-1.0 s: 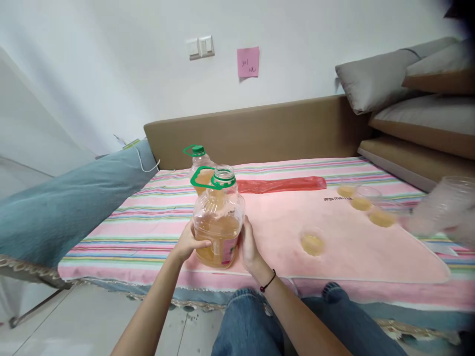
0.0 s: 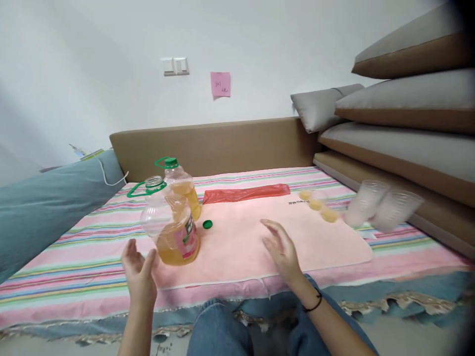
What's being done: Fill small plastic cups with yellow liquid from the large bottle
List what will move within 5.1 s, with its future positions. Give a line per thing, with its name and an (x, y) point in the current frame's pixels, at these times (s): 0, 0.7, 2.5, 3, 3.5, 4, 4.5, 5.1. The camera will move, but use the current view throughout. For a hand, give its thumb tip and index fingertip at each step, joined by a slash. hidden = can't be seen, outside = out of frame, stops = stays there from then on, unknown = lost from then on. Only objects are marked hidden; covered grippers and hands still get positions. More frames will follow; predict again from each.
small clear plastic cup: (279, 242) (276, 239) (341, 223) stops
small clear plastic cup: hidden hidden (373, 183) (371, 186) (364, 181) (274, 231) (275, 237) (279, 245)
left hand: (155, 245)/(134, 235) (281, 248)/(263, 228) (383, 206)/(364, 186) (379, 209)/(367, 180) (390, 187)/(367, 154) (290, 233)/(280, 206) (289, 239)/(278, 210) (153, 241)/(143, 239)
right hand: (263, 236)/(262, 223) (310, 239)/(310, 241) unknown

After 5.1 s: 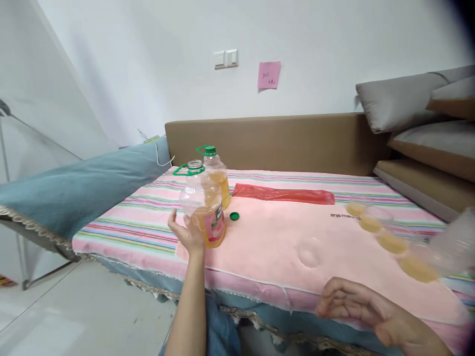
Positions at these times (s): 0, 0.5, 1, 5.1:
large open bottle with pink label: (203, 208) (203, 210) (212, 211) (389, 323)
left hand: (186, 215)/(179, 212) (192, 216)/(195, 207) (206, 224)/(202, 205) unknown
right hand: (391, 340)/(326, 298) (217, 238)/(230, 214) (207, 234)/(225, 209) outside/(467, 349)

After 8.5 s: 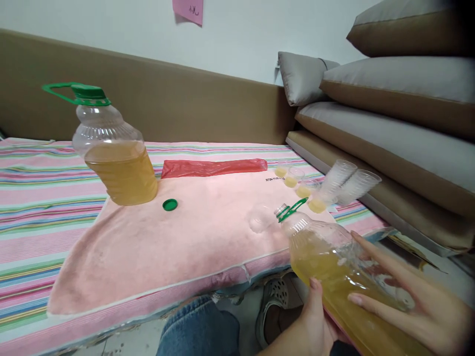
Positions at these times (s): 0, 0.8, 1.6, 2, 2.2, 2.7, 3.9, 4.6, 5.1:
left hand: (307, 281)/(348, 272) (304, 273)/(350, 269) (304, 273)/(351, 268) (302, 271)/(349, 266) (302, 271)/(350, 266) (303, 274)/(350, 268) (302, 273)/(355, 268) stops
right hand: (354, 287)/(357, 237) (347, 278)/(347, 228) stops

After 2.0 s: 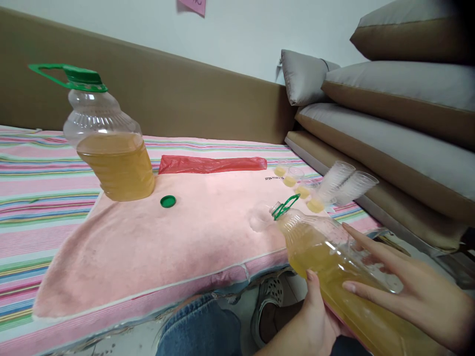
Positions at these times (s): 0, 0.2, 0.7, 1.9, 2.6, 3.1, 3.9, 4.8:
large open bottle with pink label: (338, 273) (339, 273) (339, 273) (340, 272) (341, 272) (341, 272) (340, 271) (346, 282)
right hand: (346, 275)/(345, 226) (348, 276)/(347, 228) (347, 275)/(347, 227) (349, 277)/(349, 227) (348, 275)/(347, 226) (348, 275)/(347, 227) (346, 274)/(345, 226) (344, 290)/(364, 231)

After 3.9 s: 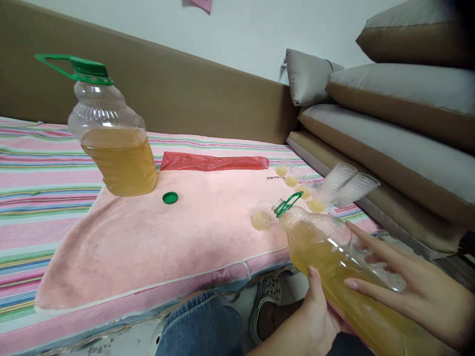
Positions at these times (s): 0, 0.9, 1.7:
large open bottle with pink label: (341, 270) (349, 280) (199, 237)
right hand: (347, 273)/(347, 226) (347, 288)/(368, 230) (207, 306)/(234, 206)

